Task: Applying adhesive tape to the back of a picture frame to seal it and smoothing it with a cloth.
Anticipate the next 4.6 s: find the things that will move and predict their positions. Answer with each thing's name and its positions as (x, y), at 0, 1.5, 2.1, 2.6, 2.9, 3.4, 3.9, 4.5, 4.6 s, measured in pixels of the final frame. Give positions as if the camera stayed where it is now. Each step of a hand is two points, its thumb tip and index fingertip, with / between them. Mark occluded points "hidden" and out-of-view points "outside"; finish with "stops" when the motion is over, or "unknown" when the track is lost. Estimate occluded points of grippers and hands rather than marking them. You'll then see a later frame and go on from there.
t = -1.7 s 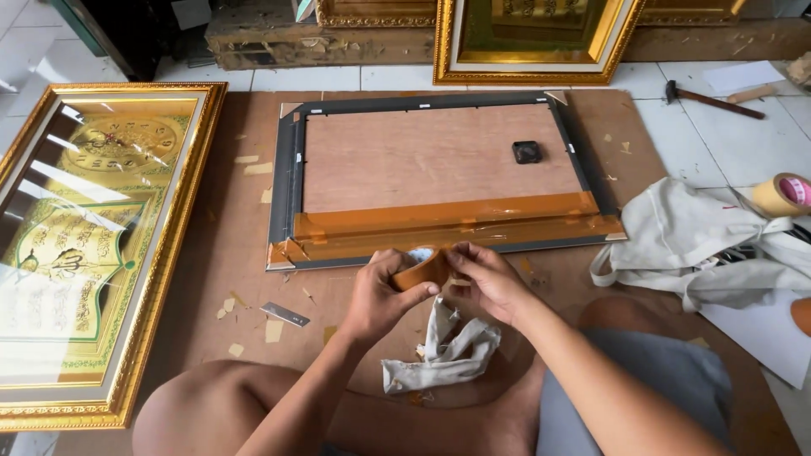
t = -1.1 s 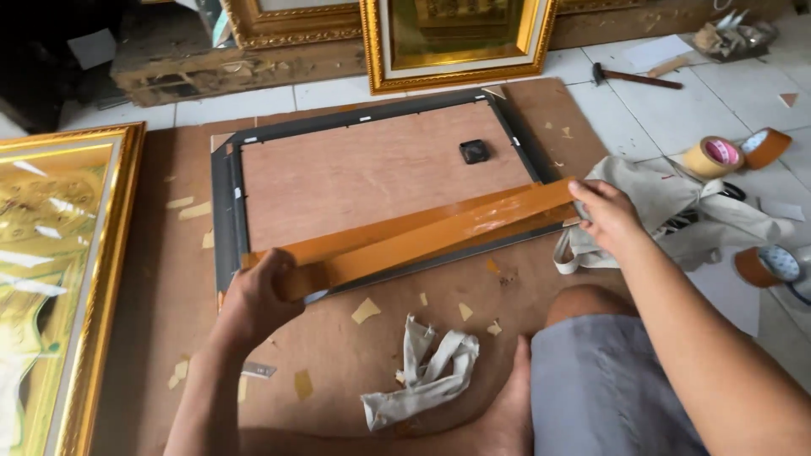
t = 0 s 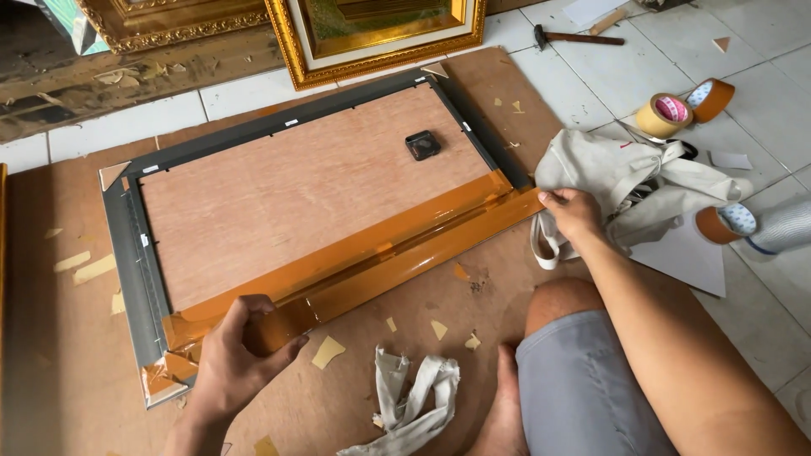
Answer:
small white cloth rag: (411, 405) (411, 405) (411, 405) (411, 405) (411, 405) (411, 405) (389, 394) (466, 288) (473, 274)
right hand: (543, 198)/(548, 200) (539, 199)/(546, 201) (545, 202)/(543, 196) (542, 191)/(551, 199) (551, 215)/(555, 203) (422, 285)/(419, 273) (401, 381)/(391, 377) (441, 260)/(435, 259) (457, 232)/(441, 242)

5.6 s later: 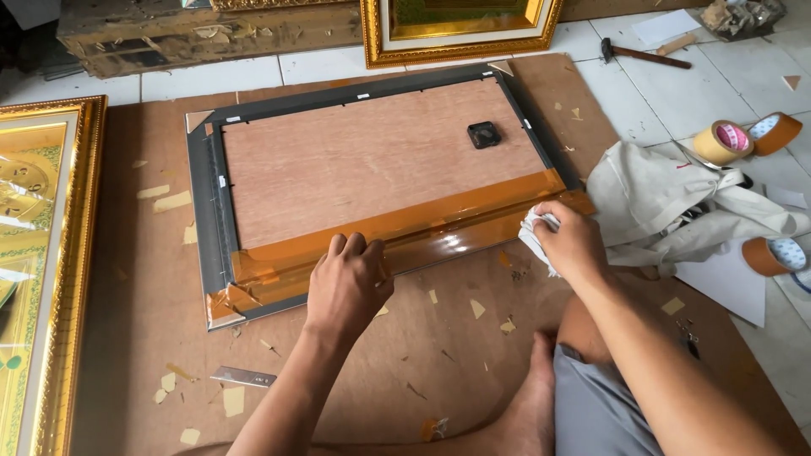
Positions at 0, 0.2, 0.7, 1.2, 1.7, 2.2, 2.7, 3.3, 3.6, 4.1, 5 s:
brown packing tape roll: (370, 265) (372, 264) (374, 263) (371, 263) (388, 244) (384, 233) (353, 262) (362, 263) stops
small white cloth rag: (537, 236) (536, 233) (525, 235) (536, 230) (585, 234) (583, 235) (583, 234) (581, 234) (582, 233) (502, 246) (419, 249)
left hand: (384, 279)/(375, 254) (379, 279)/(375, 255) (379, 278)/(377, 257) (379, 277)/(373, 260) (419, 261)/(403, 221) (391, 246)/(373, 194) (370, 280)/(358, 250) (378, 274)/(366, 256) (383, 273)/(368, 263) (378, 276)/(370, 259) (377, 279)/(368, 265)
right hand: (535, 224)/(535, 216) (538, 226)/(534, 212) (509, 226)/(518, 235) (505, 221)/(520, 228) (590, 233)/(577, 211) (578, 211)/(589, 217) (588, 232)/(575, 205) (585, 231)/(573, 206) (583, 233)/(574, 207) (454, 285)/(461, 259) (400, 292)/(391, 280)

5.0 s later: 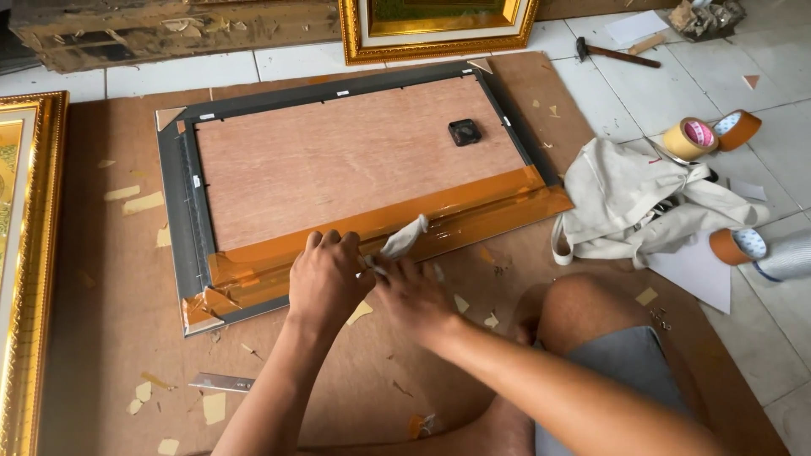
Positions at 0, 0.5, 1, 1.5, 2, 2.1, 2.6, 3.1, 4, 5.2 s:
small white cloth rag: (400, 244) (501, 221) (552, 204) (570, 200) (569, 226) (562, 226) (562, 214) (534, 212) (535, 199) (428, 244)
left hand: (360, 277)/(350, 263) (366, 273)/(352, 247) (369, 270)/(353, 244) (370, 270)/(352, 243) (370, 271)/(353, 245) (369, 274)/(352, 246) (371, 273)/(355, 248) (370, 272)/(355, 245) (361, 267)/(356, 241) (362, 271)/(348, 239)
right hand: (384, 289)/(374, 277) (461, 273)/(459, 230) (552, 239)/(548, 197) (576, 210)/(567, 182) (576, 234)/(579, 215) (564, 234)/(568, 210) (558, 230)/(560, 197) (529, 229)/(526, 211) (527, 222)/(526, 198) (431, 273)/(405, 243)

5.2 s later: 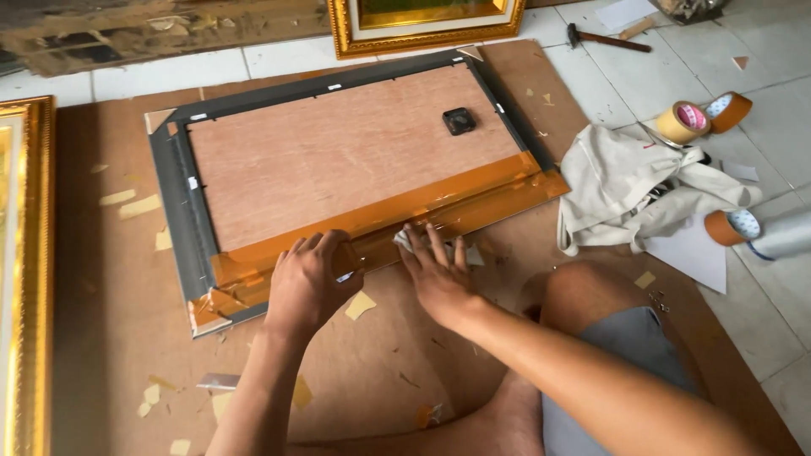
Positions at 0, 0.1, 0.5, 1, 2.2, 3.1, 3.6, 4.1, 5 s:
brown packing tape roll: (337, 261) (331, 266) (206, 305) (104, 363) (111, 362) (76, 368) (91, 363) stops
small white cloth rag: (424, 244) (424, 245) (416, 245) (413, 243) (407, 243) (399, 249) (399, 249) (294, 290) (270, 292)
left hand: (359, 275)/(344, 242) (341, 281)/(337, 240) (201, 312)/(211, 281) (132, 356)/(116, 340) (130, 353)/(94, 316) (113, 350)/(29, 355) (130, 348)/(47, 352) stops
right hand: (428, 274)/(401, 245) (426, 279)/(402, 243) (423, 285)/(401, 247) (415, 286)/(397, 248) (416, 271)/(395, 251) (414, 283)/(389, 255) (410, 288)/(387, 256) (294, 335)/(268, 313) (272, 326)/(247, 318)

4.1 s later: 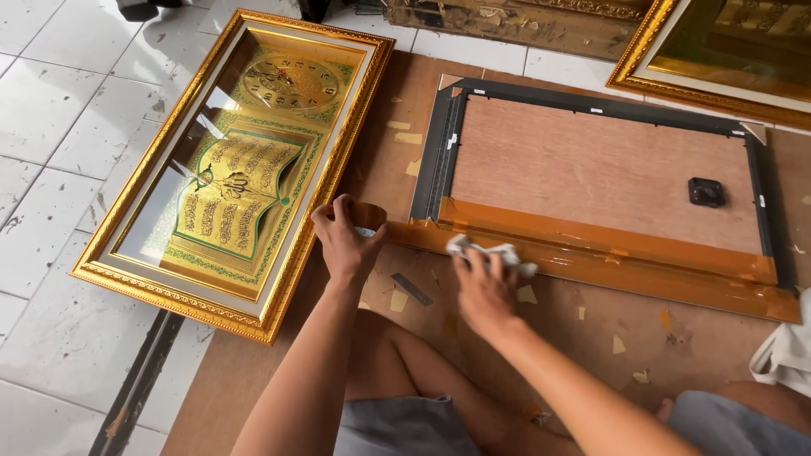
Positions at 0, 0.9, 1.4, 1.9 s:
small white cloth rag: (488, 253) (478, 243) (584, 265) (443, 231)
right hand: (468, 286)/(459, 257) (466, 269)/(451, 251) (560, 291)/(546, 265) (417, 252)/(406, 243)

